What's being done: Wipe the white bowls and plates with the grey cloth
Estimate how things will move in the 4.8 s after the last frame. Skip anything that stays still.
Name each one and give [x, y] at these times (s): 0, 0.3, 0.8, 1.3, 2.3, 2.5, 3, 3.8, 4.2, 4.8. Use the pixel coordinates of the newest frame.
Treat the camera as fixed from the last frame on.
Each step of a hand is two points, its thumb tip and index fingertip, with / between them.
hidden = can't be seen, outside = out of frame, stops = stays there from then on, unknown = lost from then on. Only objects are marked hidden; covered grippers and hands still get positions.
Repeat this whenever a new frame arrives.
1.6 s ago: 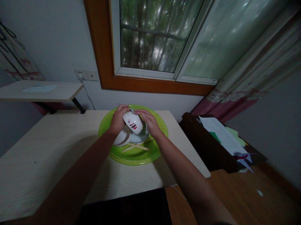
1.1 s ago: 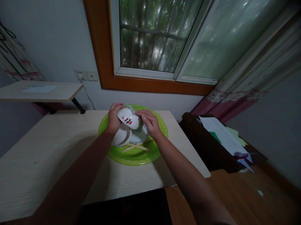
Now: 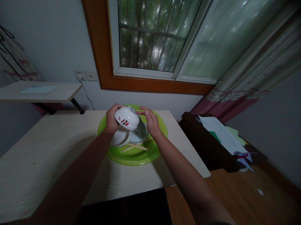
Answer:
white bowl with red pattern: [127, 119] [128, 119] [128, 120] [126, 119] [125, 118] [128, 119] [129, 114] [131, 108] [128, 109] [130, 111]
grey cloth: [141, 126] [138, 122] [139, 123] [139, 127] [139, 128] [139, 128] [137, 130] [139, 126] [141, 122] [143, 120]
left hand: [124, 112]/[125, 110] [125, 113]/[126, 110] [125, 113]/[127, 111] [123, 112]/[124, 109] [122, 112]/[124, 110] [124, 113]/[125, 111] [123, 112]/[124, 110] [124, 106]/[126, 108] stops
right hand: [147, 112]/[138, 110] [145, 113]/[137, 109] [144, 115]/[136, 110] [146, 115]/[137, 112] [145, 113]/[137, 111] [143, 113]/[135, 109] [134, 121]/[137, 107] [141, 113]/[141, 108] [142, 114]/[146, 108] [147, 111]/[152, 107]

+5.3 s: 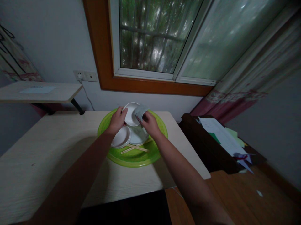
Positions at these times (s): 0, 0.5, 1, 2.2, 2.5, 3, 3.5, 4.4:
grey cloth: [140, 113] [137, 115] [136, 116] [134, 116] [135, 116] [131, 119] [126, 123] [130, 119]
left hand: [127, 109]/[128, 111] [125, 108]/[126, 111] [126, 108]/[127, 110] [126, 109]/[128, 112] [127, 109]/[129, 111] [121, 106]/[124, 111] [123, 108]/[126, 112] [124, 108]/[125, 112]
right hand: [138, 118]/[139, 115] [138, 120]/[138, 123] [135, 121]/[135, 124] [129, 128]/[128, 119] [129, 127]/[129, 115] [127, 129]/[131, 121] [124, 138]/[123, 121] [126, 128]/[131, 121]

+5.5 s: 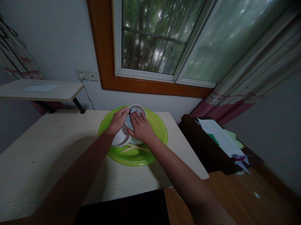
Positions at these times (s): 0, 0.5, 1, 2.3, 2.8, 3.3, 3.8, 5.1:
grey cloth: [134, 116] [129, 117] [127, 119] [128, 119] [130, 117] [132, 116] [131, 117] [128, 120]
left hand: [129, 109]/[131, 110] [123, 106]/[125, 109] stops
right hand: [126, 129]/[130, 114] [130, 126]/[132, 117] [126, 133]/[125, 121] [129, 128]/[129, 118] [128, 128]/[126, 118] [127, 129]/[128, 117] [127, 127]/[133, 115] [127, 127]/[128, 123]

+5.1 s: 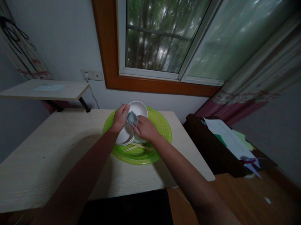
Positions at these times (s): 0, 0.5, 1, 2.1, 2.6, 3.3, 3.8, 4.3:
grey cloth: [132, 119] [131, 118] [133, 117] [134, 113] [138, 111] [132, 115] [139, 111] [137, 116]
right hand: [131, 126]/[132, 122] [136, 124]/[131, 121] [137, 123]/[136, 120] [128, 133]/[128, 117] [133, 127]/[137, 115] [130, 133]/[128, 121] [130, 128]/[134, 113] [132, 127]/[137, 123]

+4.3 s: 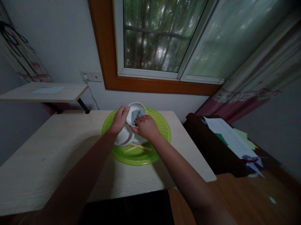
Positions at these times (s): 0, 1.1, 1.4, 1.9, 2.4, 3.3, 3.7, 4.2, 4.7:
grey cloth: [136, 116] [139, 111] [136, 113] [131, 117] [134, 110] [134, 115] [131, 120] [135, 119] [132, 116]
left hand: [129, 107]/[130, 109] [132, 110]/[133, 109] [129, 108]/[128, 107] [124, 105]/[124, 106] [124, 105]/[126, 108] [131, 109]/[134, 110] [128, 107]/[131, 109] stops
right hand: [131, 127]/[137, 124] [129, 129]/[135, 114] [129, 127]/[135, 121] [129, 130]/[127, 121] [135, 121]/[136, 119] [128, 133]/[128, 117] [130, 130]/[131, 126] [132, 127]/[135, 125] [129, 130]/[127, 121]

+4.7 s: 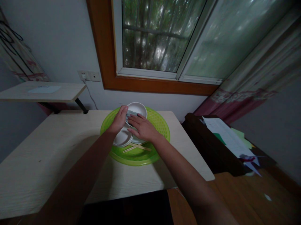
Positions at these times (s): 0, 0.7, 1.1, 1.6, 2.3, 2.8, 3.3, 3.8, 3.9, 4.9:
white bowl with red pattern: [136, 114] [137, 114] [133, 113] [137, 115] [135, 115] [136, 113] [139, 115] [138, 115] [137, 116] [138, 121]
grey cloth: [131, 116] [136, 109] [132, 116] [132, 113] [136, 115] [130, 118] [136, 114] [136, 111] [136, 111] [141, 116]
left hand: [126, 107]/[129, 110] [128, 108]/[131, 108] [123, 106]/[125, 108] [127, 108]/[130, 111] [127, 107]/[129, 109] [124, 106]/[128, 110] [131, 109]/[133, 110] [130, 109]/[132, 109] [131, 110]/[133, 109] [135, 113]/[137, 111]
right hand: [128, 130]/[126, 121] [133, 121]/[135, 111] [130, 126]/[133, 122] [127, 130]/[126, 118] [132, 122]/[137, 122] [128, 132]/[126, 119] [128, 127]/[131, 111] [136, 119]/[137, 105] [137, 118]/[137, 105] [147, 112]/[145, 110]

